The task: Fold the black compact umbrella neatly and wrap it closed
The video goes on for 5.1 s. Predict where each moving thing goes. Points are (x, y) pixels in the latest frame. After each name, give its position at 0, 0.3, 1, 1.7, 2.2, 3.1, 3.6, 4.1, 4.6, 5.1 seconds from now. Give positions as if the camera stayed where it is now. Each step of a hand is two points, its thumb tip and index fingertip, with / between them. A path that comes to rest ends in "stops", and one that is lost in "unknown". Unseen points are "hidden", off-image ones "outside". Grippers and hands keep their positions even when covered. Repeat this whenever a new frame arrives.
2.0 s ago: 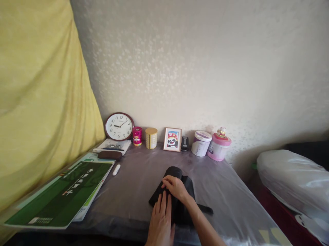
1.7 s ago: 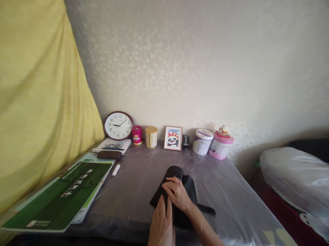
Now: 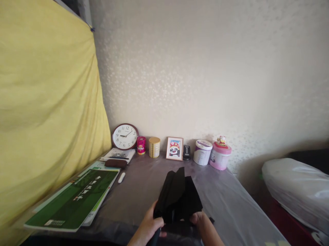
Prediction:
black compact umbrella: (175, 198) (177, 199) (181, 203) (177, 204) (177, 202) (177, 200) (179, 206) (179, 205) (176, 204) (177, 202)
left hand: (164, 223)/(163, 200) (169, 226)/(164, 199) (167, 233)/(166, 201) (168, 235)/(168, 212) (172, 229)/(173, 204) (168, 237)/(172, 204) (169, 234)/(172, 203) (168, 237)/(171, 202) (167, 237)/(169, 208) (176, 231)/(178, 206)

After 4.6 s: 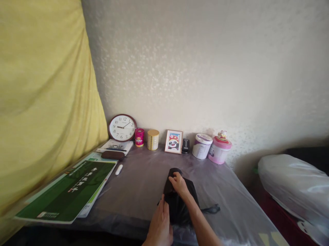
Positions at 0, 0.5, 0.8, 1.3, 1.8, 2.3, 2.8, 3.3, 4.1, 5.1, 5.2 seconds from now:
left hand: (165, 228)/(167, 201) (174, 223)/(177, 199) (167, 223)/(175, 198) (165, 225)/(174, 198) (163, 228)/(170, 195) (164, 232)/(168, 196) (164, 230)/(168, 199) (167, 220)/(168, 204) (170, 220)/(174, 203) (169, 224)/(170, 196) (169, 223)/(170, 195)
right hand: (170, 177)/(171, 174) (170, 182)/(166, 181) (174, 181)/(169, 178) (171, 180)/(166, 181) (196, 186)/(194, 186) (183, 183)/(182, 181) (170, 182)/(172, 175) (168, 182)/(166, 186) (168, 186)/(165, 187) (183, 169)/(181, 169) (188, 171)/(186, 171)

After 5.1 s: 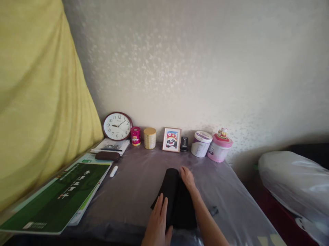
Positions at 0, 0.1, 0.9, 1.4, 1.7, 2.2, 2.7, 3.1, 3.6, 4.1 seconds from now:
left hand: (165, 228)/(167, 198) (164, 228)/(166, 197) (161, 231)/(166, 198) (161, 231)/(165, 198) (161, 228)/(164, 198) (161, 226)/(159, 195) (166, 220)/(167, 197) (162, 225)/(162, 199) (163, 221)/(162, 197) (164, 220)/(162, 197)
right hand: (181, 168)/(178, 168) (186, 171)/(183, 170) (184, 185)/(183, 182) (170, 178)/(171, 174) (166, 179)/(167, 175) (163, 181)/(161, 179) (162, 184)/(159, 183) (162, 188)/(158, 190) (178, 168)/(175, 166) (180, 185)/(180, 183)

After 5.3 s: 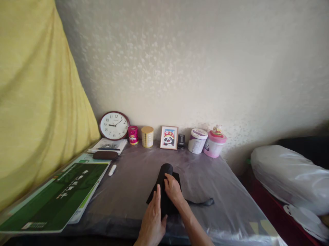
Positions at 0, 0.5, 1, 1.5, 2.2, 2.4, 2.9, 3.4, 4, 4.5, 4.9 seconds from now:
left hand: (160, 215)/(158, 188) (161, 214)/(159, 193) (160, 213)/(158, 193) (161, 211)/(159, 191) (159, 209)/(155, 192) stops
right hand: (166, 179)/(164, 174) (161, 187)/(156, 185) (168, 166)/(166, 163) (175, 187)/(176, 180) (161, 183)/(164, 174) (159, 184)/(160, 176) (159, 183)/(156, 178) (158, 187)/(153, 186) (165, 164)/(161, 165) (176, 177)/(174, 177) (170, 181)/(171, 174)

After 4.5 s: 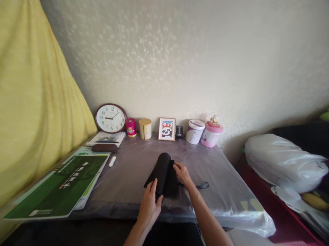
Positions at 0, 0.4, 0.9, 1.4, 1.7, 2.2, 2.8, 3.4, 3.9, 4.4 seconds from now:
left hand: (158, 194)/(156, 179) (158, 193)/(156, 178) (156, 191)/(154, 178) (159, 185)/(154, 178) (156, 183)/(153, 176) (156, 189)/(155, 177) (155, 190)/(152, 176) (155, 190)/(152, 176) (155, 188)/(151, 176) (156, 192)/(156, 177)
right hand: (174, 165)/(173, 165) (169, 169)/(170, 163) (162, 167)/(163, 161) (159, 167)/(160, 162) (159, 169)/(157, 165) (159, 172)/(154, 169) (158, 156)/(155, 155) (168, 165)/(168, 162) (162, 165)/(162, 162) (167, 162)/(167, 160)

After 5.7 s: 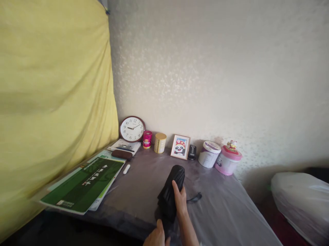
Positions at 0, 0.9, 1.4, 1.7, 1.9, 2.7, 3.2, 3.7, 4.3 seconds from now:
black compact umbrella: (171, 192) (182, 200) (181, 201) (182, 200) (180, 204) (180, 200) (178, 199) (174, 199) (173, 200)
right hand: (175, 182)/(175, 182) (188, 187)/(178, 191) (184, 189)/(179, 190) (180, 191)/(181, 192) (183, 190)/(178, 192) (178, 193)/(180, 190) (177, 194)/(178, 190) (177, 198)/(182, 191) (179, 206)/(179, 204)

